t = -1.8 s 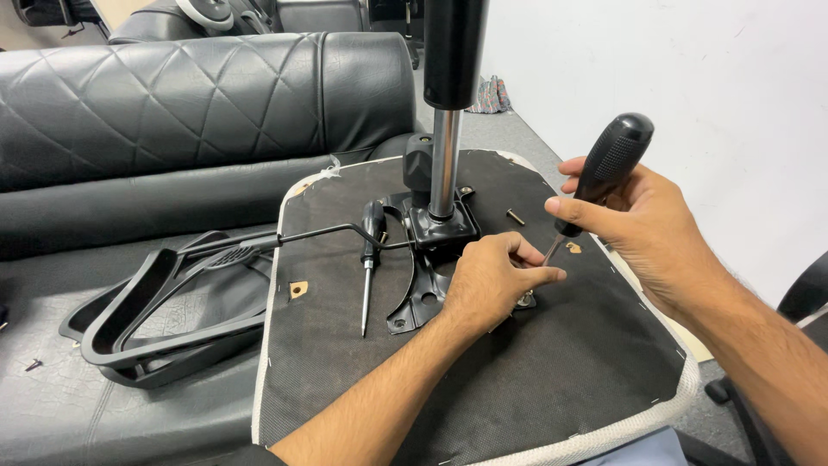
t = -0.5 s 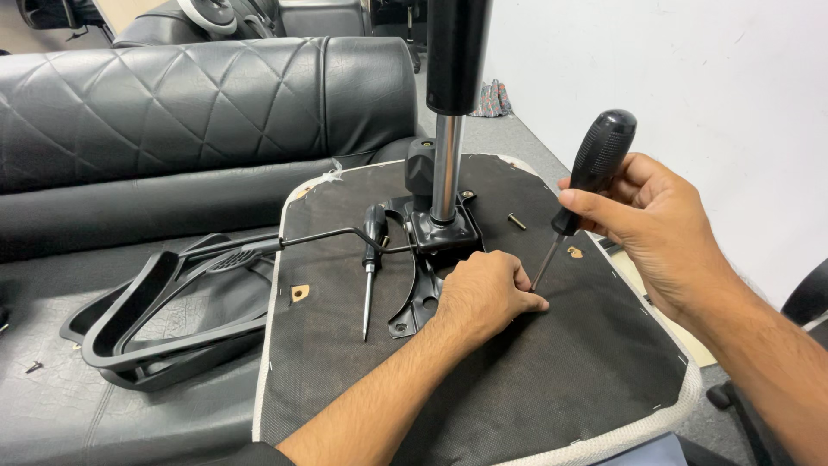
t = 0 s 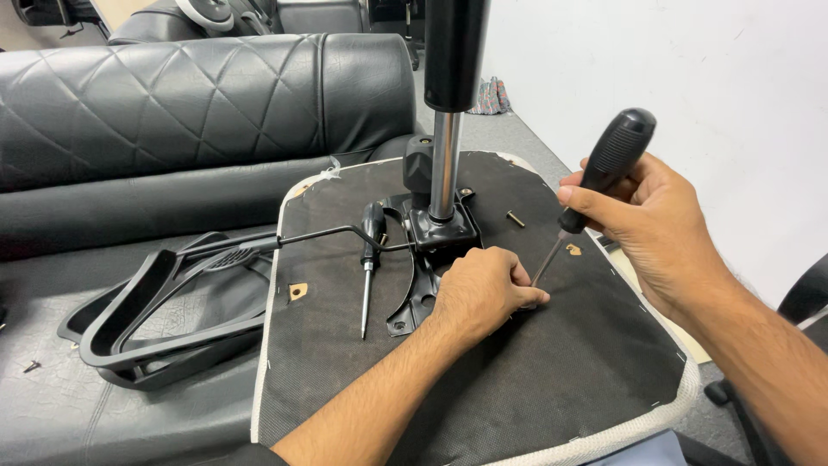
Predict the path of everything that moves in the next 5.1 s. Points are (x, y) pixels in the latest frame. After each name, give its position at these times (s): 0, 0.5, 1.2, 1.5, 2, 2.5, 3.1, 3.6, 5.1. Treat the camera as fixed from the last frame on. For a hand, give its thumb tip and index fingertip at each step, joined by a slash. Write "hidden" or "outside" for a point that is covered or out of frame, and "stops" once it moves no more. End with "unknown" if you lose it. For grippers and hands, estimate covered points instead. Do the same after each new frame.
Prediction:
large black-handled screwdriver: (596, 181) (585, 178) (583, 178) (582, 180) (578, 179) (580, 181) (585, 177) (587, 177) (550, 163)
left hand: (546, 303)/(519, 297) (532, 305)/(521, 295) (529, 315)/(514, 300) (525, 309)/(505, 300) (525, 304)/(498, 299) (527, 307)/(505, 304) (530, 304)/(508, 296) (534, 301)/(520, 288) (530, 287)/(515, 287)
right hand: (568, 195)/(580, 172) (573, 194)/(584, 166) (577, 188)/(572, 169) (575, 192)/(573, 168) (567, 193)/(575, 170) (573, 194)/(580, 166) (580, 185)/(582, 164) (583, 185)/(582, 165) (538, 175)/(549, 150)

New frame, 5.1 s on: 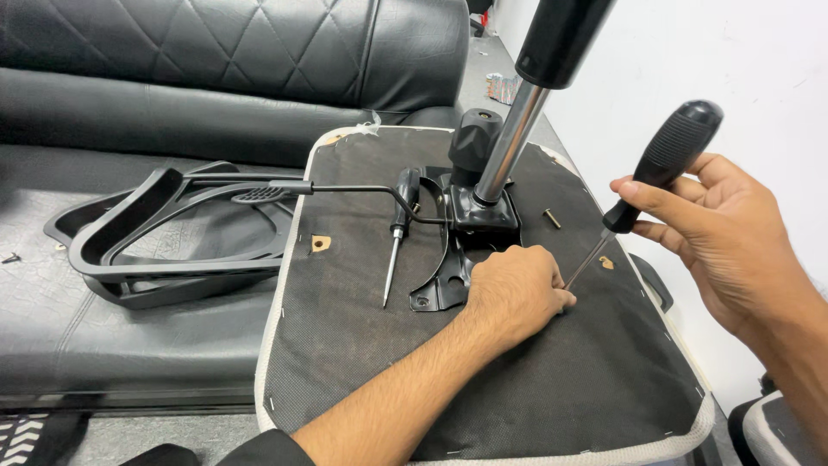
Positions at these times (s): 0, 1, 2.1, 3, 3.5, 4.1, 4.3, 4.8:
large black-handled screwdriver: (647, 181) (642, 179) (648, 190) (666, 190) (695, 211) (717, 201) (719, 199) (711, 207)
bolt with washer: hidden (560, 306) (560, 306) (565, 315) (572, 312) (580, 309) (593, 306) (575, 304)
left hand: (574, 304)/(553, 299) (538, 244)/(516, 244) (545, 244)/(542, 226) (581, 310)/(555, 302) (585, 320)/(553, 307) (567, 327)/(564, 303) (573, 327)/(566, 303) (570, 315)/(566, 305)
right hand: (633, 191)/(646, 166) (644, 182)/(632, 167) (648, 202)/(642, 175) (667, 195)/(656, 171) (671, 207)/(670, 173) (697, 200)/(706, 172) (699, 197)/(709, 165) (695, 206)/(703, 179)

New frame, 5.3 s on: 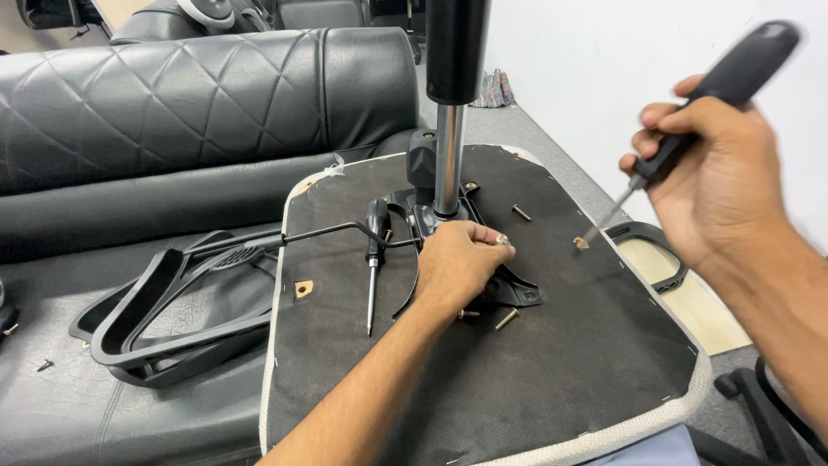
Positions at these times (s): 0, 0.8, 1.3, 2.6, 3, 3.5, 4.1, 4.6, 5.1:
large black-handled screwdriver: (683, 132) (544, 254) (576, 259) (563, 233) (521, 223) (512, 216) (512, 201) (496, 196) (495, 191)
bolt with washer: (502, 241) (490, 241) (537, 267) (498, 333) stops
left hand: (508, 253)/(500, 252) (497, 254)/(492, 240) (470, 312)/(466, 298) (495, 78)/(436, 56) (499, 64)/(454, 74) (490, 65)/(471, 77) (487, 66)/(470, 75) (490, 68)/(455, 77) (466, 116)/(460, 138)
right hand: (669, 118)/(683, 89) (496, 242)/(499, 247) (534, 267)/(542, 276) (527, 239)/(533, 240) (478, 217)/(485, 209) (469, 206)/(482, 210) (459, 190)/(476, 201) (455, 167)/(461, 177) (457, 165)/(457, 167)

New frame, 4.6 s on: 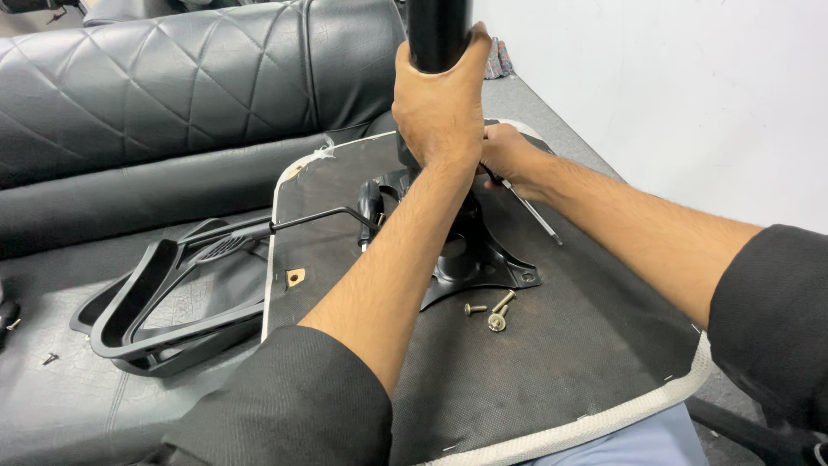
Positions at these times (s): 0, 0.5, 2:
large black-handled screwdriver: (495, 177) (495, 172) (544, 153)
black chair mechanism with gas lift cylinder: (442, 201) (444, 203) (445, 178)
chair seat with black underside and white edge: (466, 295) (466, 295) (442, 296)
left hand: (486, 34)/(448, 46) (461, 91)/(455, 115) (479, 61)/(457, 98)
right hand: (451, 148)/(458, 158) (453, 145)/(453, 146) (486, 135)/(527, 121)

